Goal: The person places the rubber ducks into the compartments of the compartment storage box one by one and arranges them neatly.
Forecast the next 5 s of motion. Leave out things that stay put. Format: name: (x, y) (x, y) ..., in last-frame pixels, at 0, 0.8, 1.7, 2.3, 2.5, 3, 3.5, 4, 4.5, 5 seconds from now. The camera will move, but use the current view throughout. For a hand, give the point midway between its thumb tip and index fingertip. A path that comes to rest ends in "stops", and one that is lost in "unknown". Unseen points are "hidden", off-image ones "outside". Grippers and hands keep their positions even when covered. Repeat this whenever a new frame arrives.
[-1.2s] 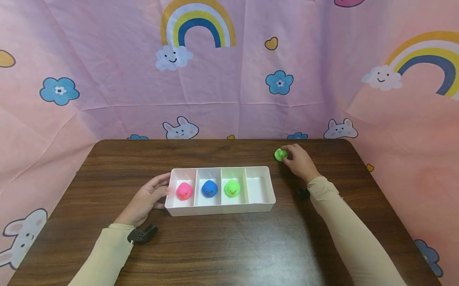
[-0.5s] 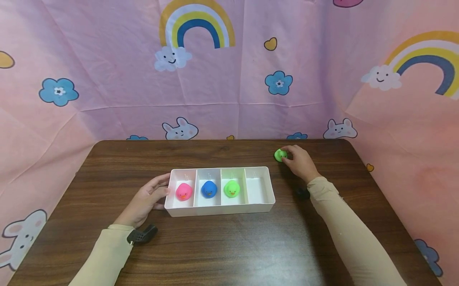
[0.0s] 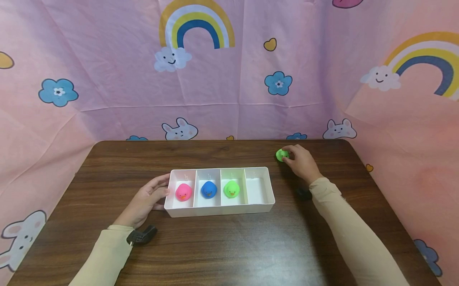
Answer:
green rubber duck: (282, 155) (285, 156) (283, 162) (280, 167) (277, 169) (270, 171) (262, 176) (258, 185) (255, 188) (255, 189)
right hand: (275, 155) (277, 157) (275, 163) (274, 169) (271, 171) (264, 174) (255, 179) (250, 186) (248, 190) (248, 191)

